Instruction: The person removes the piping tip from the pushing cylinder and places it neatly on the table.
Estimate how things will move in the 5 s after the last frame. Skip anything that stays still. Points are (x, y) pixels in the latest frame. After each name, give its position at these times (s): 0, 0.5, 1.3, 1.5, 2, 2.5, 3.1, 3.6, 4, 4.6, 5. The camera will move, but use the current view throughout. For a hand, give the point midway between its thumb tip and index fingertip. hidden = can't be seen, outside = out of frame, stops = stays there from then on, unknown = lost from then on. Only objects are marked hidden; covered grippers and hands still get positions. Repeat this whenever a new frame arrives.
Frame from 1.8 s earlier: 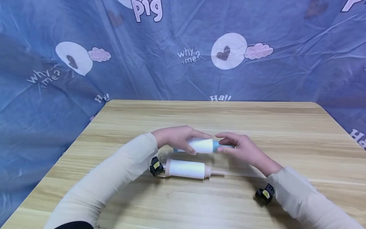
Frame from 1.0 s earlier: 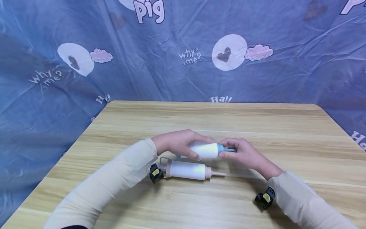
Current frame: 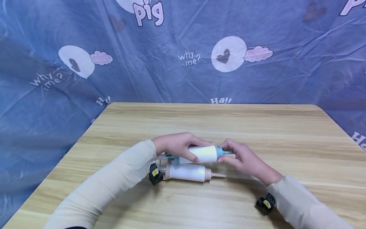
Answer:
right hand: (222, 158) (224, 154) (222, 148) (223, 150) (223, 149) (223, 150) (224, 146) (223, 151) stops

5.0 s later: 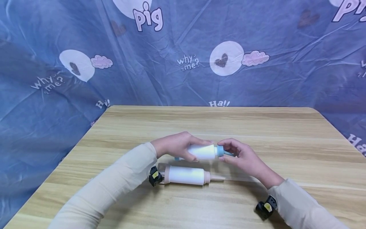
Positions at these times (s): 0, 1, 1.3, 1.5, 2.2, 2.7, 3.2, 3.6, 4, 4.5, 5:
white piping cylinder with blue plunger cap: (194, 151) (191, 151) (190, 152) (190, 152) (191, 153) (190, 152) (182, 147) stops
left hand: (208, 153) (200, 153) (199, 154) (199, 155) (199, 155) (199, 155) (214, 151) (224, 151) (224, 152) (223, 150) (220, 149)
right hand: (223, 153) (225, 154) (225, 155) (225, 155) (225, 157) (225, 156) (224, 153) (225, 152) (224, 153) (227, 150) (234, 152)

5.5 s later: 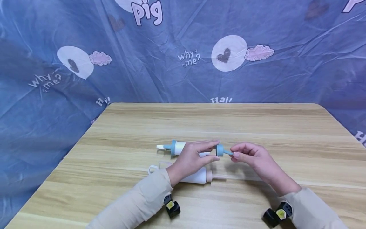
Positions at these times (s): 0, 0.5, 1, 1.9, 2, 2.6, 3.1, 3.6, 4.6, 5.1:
blue screw ring: (220, 150) (221, 153) (222, 153) (224, 156) (224, 157) (223, 156) (222, 155) (224, 153) (235, 145) (244, 141)
blue piping tip: (228, 153) (227, 153) (216, 153) (216, 156) (216, 156) (215, 155) (215, 155) (216, 154) (222, 143) (228, 136)
left hand: (224, 151) (226, 153) (226, 153) (228, 157) (228, 157) (227, 156) (227, 155) (228, 155) (232, 145) (237, 138)
right hand: (237, 154) (235, 153) (232, 153) (233, 156) (234, 156) (235, 151) (229, 155) (229, 155) (240, 145) (249, 141)

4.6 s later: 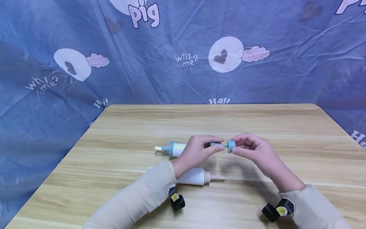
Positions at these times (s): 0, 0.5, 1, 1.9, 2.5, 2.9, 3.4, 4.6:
blue screw ring: (232, 146) (241, 141) (248, 144) (252, 150) (249, 152) (249, 153) (250, 153) (248, 155)
blue piping tip: (219, 144) (225, 138) (232, 137) (235, 148) (231, 151) (231, 153) (232, 153) (223, 154)
left hand: (228, 146) (234, 139) (241, 139) (239, 151) (232, 153) (232, 154) (232, 154) (226, 152)
right hand: (237, 146) (246, 142) (252, 143) (253, 149) (250, 151) (250, 152) (249, 153) (243, 147)

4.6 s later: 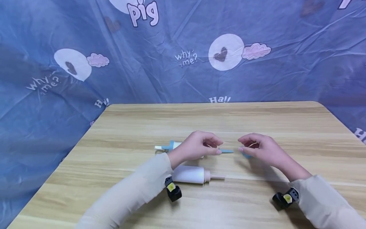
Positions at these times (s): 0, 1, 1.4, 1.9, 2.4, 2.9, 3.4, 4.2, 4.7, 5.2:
white and pink piping syringe: (188, 174) (188, 177) (189, 178) (189, 176) (190, 174) (192, 171) stops
left hand: (226, 149) (204, 178) (204, 181) (204, 181) (204, 177) (206, 175) (207, 174) stops
right hand: (244, 145) (240, 149) (240, 149) (238, 152) (235, 153) (229, 155) (221, 162) (215, 168) (215, 170) (214, 173)

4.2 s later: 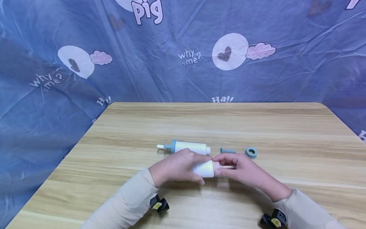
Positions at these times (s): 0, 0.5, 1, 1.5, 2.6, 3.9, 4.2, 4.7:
right hand: (218, 169) (218, 170) (217, 173) (215, 176) (215, 176) (217, 173) stops

